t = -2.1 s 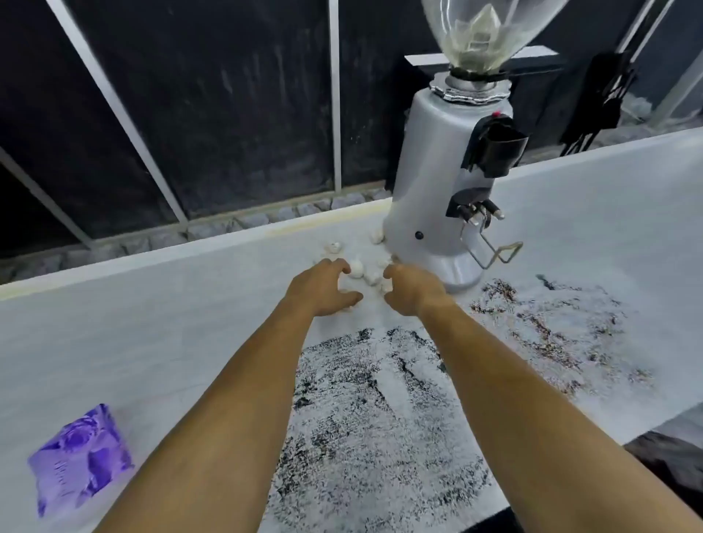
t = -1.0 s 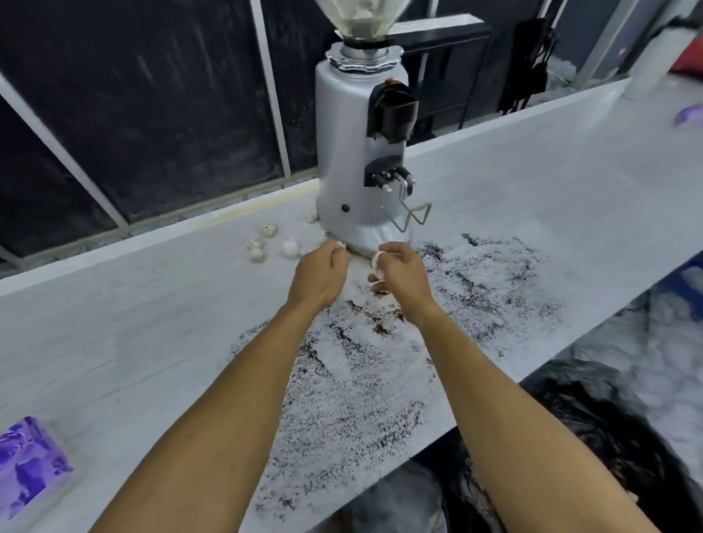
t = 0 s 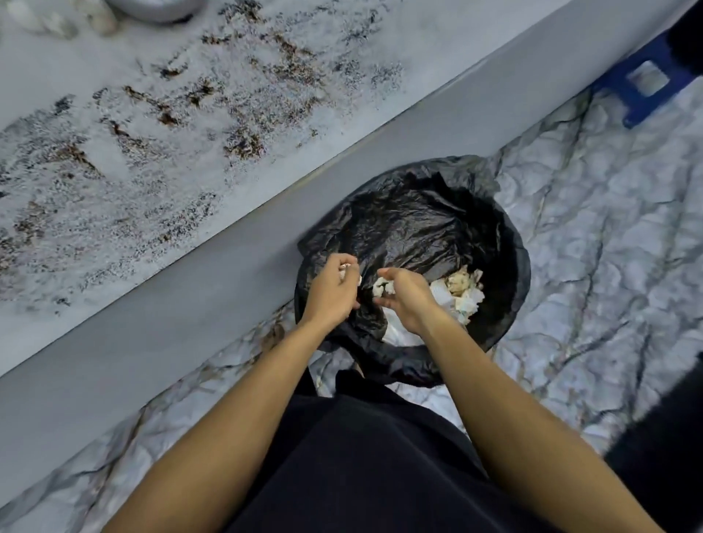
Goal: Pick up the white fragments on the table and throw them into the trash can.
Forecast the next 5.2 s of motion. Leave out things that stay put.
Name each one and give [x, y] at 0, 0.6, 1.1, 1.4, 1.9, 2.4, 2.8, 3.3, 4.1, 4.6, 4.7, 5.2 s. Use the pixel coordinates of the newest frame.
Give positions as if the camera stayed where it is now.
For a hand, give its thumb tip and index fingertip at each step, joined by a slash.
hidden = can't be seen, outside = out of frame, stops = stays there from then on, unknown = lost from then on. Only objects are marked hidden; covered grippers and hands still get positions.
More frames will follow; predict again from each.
white crumpled fragment: [345, 270] [349, 293] stops
white crumpled fragment: [382, 288] [357, 307] stops
white crumpled fragment: outside outside outside [25, 56] [97, 98] [168, 139] [325, 268] [356, 272] stops
white crumpled fragment: [62, 26] [62, 26] [62, 26] [62, 26] [130, 82] [206, 144] [362, 281] stops
white crumpled fragment: [24, 15] [24, 15] [24, 15] [24, 15] [24, 15] [24, 15] [24, 15] [24, 15] [24, 15] [15, 12] [13, 11] [1, 7]
white crumpled fragment: [99, 15] [99, 15] [99, 15] [99, 15] [99, 15] [99, 15] [99, 15] [99, 15] [99, 15] [99, 15] [92, 12] outside
left hand: [356, 265]/[357, 263] [291, 240]/[302, 239] outside outside outside [107, 96]/[121, 111] [317, 257]/[319, 262] [330, 271]/[322, 245] outside [12, 6]/outside [36, 17]/outside outside/[14, 3]
right hand: [384, 275]/[375, 274] [382, 226]/[372, 222] [32, 51]/[39, 39] [24, 25]/outside [36, 32]/[51, 23] [130, 128]/[131, 117] [332, 270]/[332, 272] [366, 295]/[376, 268] [32, 48]/[32, 18] [84, 30]/outside [76, 20]/outside outside

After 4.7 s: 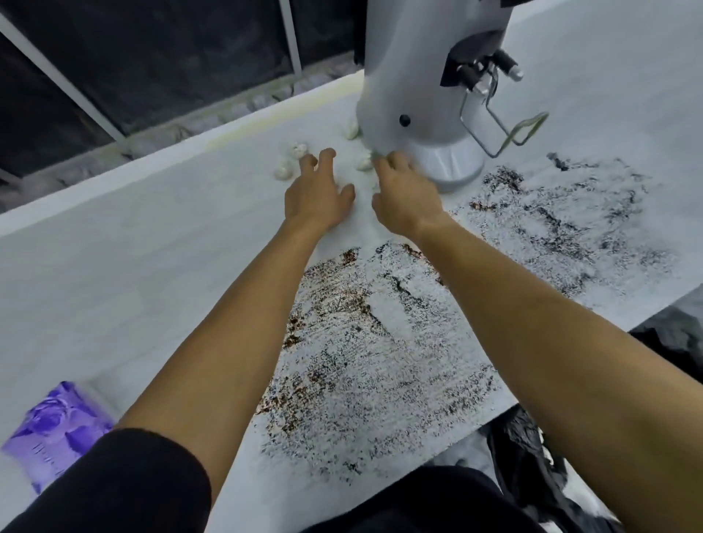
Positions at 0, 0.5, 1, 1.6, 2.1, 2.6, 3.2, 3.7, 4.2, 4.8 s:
white crumpled fragment: [340, 183] [352, 191] [563, 350] [605, 453] [617, 460] hidden hidden hidden hidden hidden
white crumpled fragment: [388, 179] [396, 180] [618, 372] [629, 460] [629, 460] hidden hidden hidden hidden hidden
white crumpled fragment: [283, 169] [283, 169] [283, 169] [283, 169] [283, 169] [283, 169] [290, 175] [296, 180] [473, 268] [598, 435]
white crumpled fragment: [364, 160] [364, 160] [364, 160] [364, 160] [364, 160] [364, 160] [360, 164] [357, 167] [471, 289] [610, 439]
left hand: [350, 186]/[333, 156] [360, 186]/[357, 185] [588, 345]/[587, 343] [625, 457]/[605, 412] [589, 451]/[590, 426] [380, 242]/[362, 204] [308, 176]/[283, 146] [300, 174]/[295, 188] [497, 253]/[482, 278] [630, 436]/[603, 417]
right hand: [383, 190]/[380, 158] [391, 179]/[390, 184] [629, 349]/[608, 351] [647, 437]/[621, 424] [687, 432]/[669, 421] [441, 254]/[436, 225] [353, 171]/[355, 144] [355, 168]/[358, 173] [531, 269]/[515, 278] [637, 423]/[621, 406]

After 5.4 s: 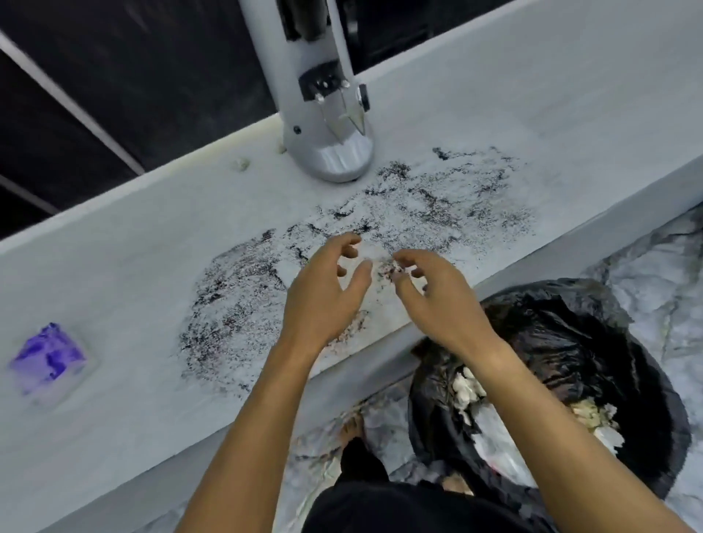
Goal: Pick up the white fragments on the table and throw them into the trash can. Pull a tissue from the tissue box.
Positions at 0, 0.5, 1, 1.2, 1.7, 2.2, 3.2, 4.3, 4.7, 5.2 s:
white crumpled fragment: [241, 164] [241, 164] [241, 164] [244, 162] [215, 169] hidden hidden hidden hidden hidden
white crumpled fragment: [281, 146] [281, 146] [273, 153] [269, 156] [257, 165] hidden hidden hidden hidden hidden
left hand: [370, 260]/[361, 235] [218, 182]/[201, 160] [249, 158]/[230, 135] [247, 159]/[239, 155] [214, 152]/[226, 169] [313, 214]/[324, 243] [446, 361]/[451, 356] [47, 381]/[1, 351] [67, 373]/[23, 346] [65, 376]/[23, 347]
right hand: [396, 272]/[394, 252] [263, 177]/[266, 159] [259, 147]/[259, 125] [261, 146]/[265, 135] [226, 148]/[227, 161] [337, 236]/[339, 254] [510, 355]/[508, 336] [7, 379]/[9, 365] [42, 360]/[57, 352] [36, 356]/[44, 349]

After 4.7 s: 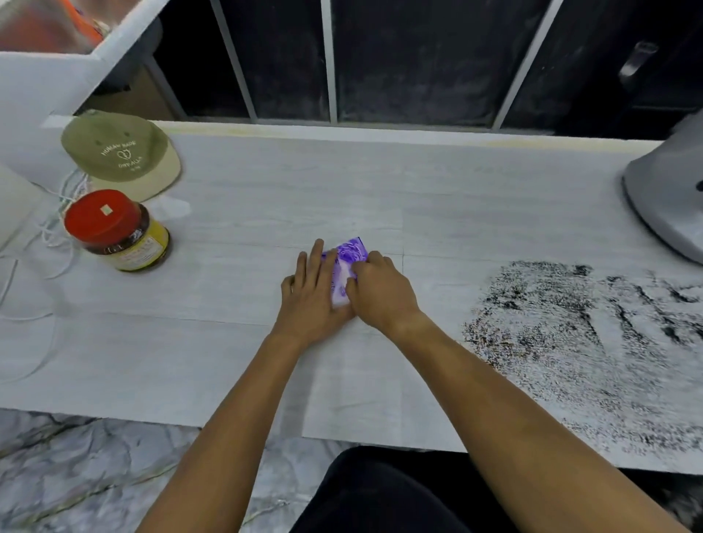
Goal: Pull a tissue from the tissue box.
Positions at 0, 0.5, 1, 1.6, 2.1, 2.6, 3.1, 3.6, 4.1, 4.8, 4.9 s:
white tissue: hidden [340, 267] [341, 260] [379, 230] [387, 319] [396, 342] [391, 354] [388, 356] [378, 356] [372, 357] [372, 358]
left hand: [360, 300]/[330, 250] [363, 304]/[328, 250] [366, 303]/[329, 247] [367, 304]/[331, 244] [341, 309]/[314, 234] [384, 370]/[384, 343] [360, 357]/[364, 344] [351, 355]/[355, 334] [339, 360]/[354, 353] [346, 361]/[351, 353] [345, 361]/[353, 351]
right hand: [355, 277]/[357, 274] [350, 271]/[347, 264] [356, 262]/[356, 277] [418, 206]/[412, 208] [422, 308]/[422, 293] [418, 333]/[427, 320] [424, 341]/[436, 340] [413, 366]/[413, 301] [420, 356]/[407, 353] [411, 356]/[397, 351] [412, 361]/[402, 358]

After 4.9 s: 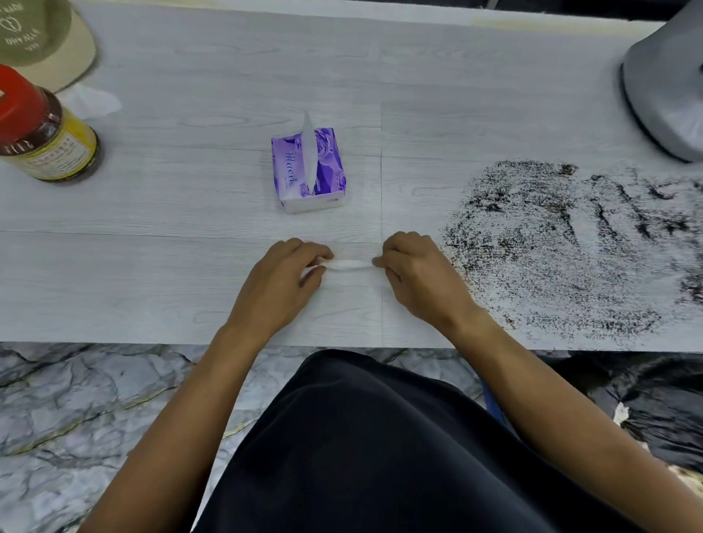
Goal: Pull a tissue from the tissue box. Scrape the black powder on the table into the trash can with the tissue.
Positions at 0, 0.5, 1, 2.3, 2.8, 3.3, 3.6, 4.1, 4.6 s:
white tissue: [349, 265] [352, 272] [344, 261] [632, 291] [659, 261] [479, 208] [411, 198] [517, 211] [688, 238]
black powder: [577, 247] [577, 247] [577, 247] [700, 278] [696, 285] [696, 285] [696, 285] [670, 252] outside
left hand: [321, 269]/[329, 259] [323, 280]/[330, 268] [314, 283]/[322, 268] [633, 345]/[627, 303] [652, 286]/[646, 270] [472, 240]/[474, 221] [401, 232]/[404, 211] [521, 246]/[518, 225] [679, 273]/[683, 253]
right hand: [392, 266]/[381, 264] [392, 275]/[375, 265] [388, 243]/[365, 240] [637, 263]/[619, 263] [693, 225]/[663, 233] [503, 161]/[480, 176] [433, 155]/[414, 170] [522, 184]/[516, 184] outside/[691, 211]

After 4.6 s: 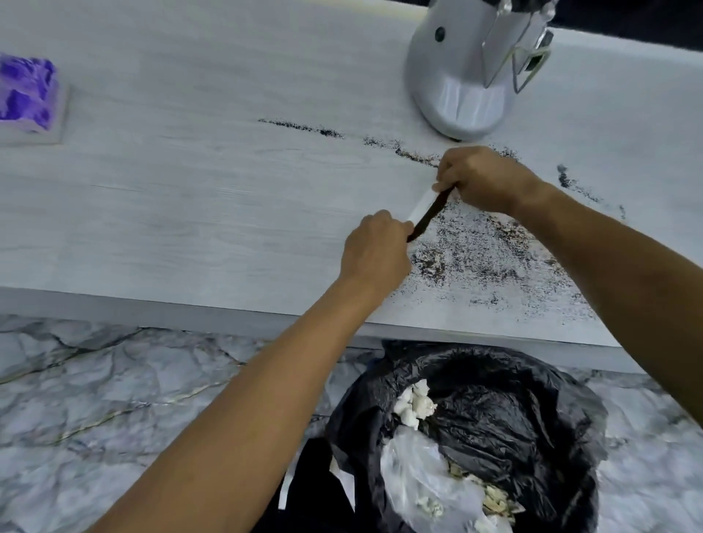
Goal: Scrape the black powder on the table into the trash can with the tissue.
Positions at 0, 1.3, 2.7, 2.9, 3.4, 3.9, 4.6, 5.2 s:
white tissue: [423, 209] [233, 102] [360, 166] [299, 182] [339, 259] [494, 257] [486, 205] [324, 157]
black powder: [467, 236] [428, 248] [428, 248] [428, 248] [428, 248] [512, 250] [547, 243] [526, 270]
left hand: [396, 240]/[410, 222] [210, 124]/[219, 115] [325, 179]/[340, 170] [267, 202]/[282, 192] [325, 302]/[330, 282] [498, 300]/[495, 274] [473, 235]/[477, 218] [294, 196]/[299, 172]
right hand: [454, 182]/[438, 185] [268, 71]/[250, 80] [422, 132]/[391, 145] [346, 143]/[324, 156] [359, 214]/[350, 220] [495, 220]/[491, 226] [519, 161]/[495, 174] [361, 123]/[344, 126]

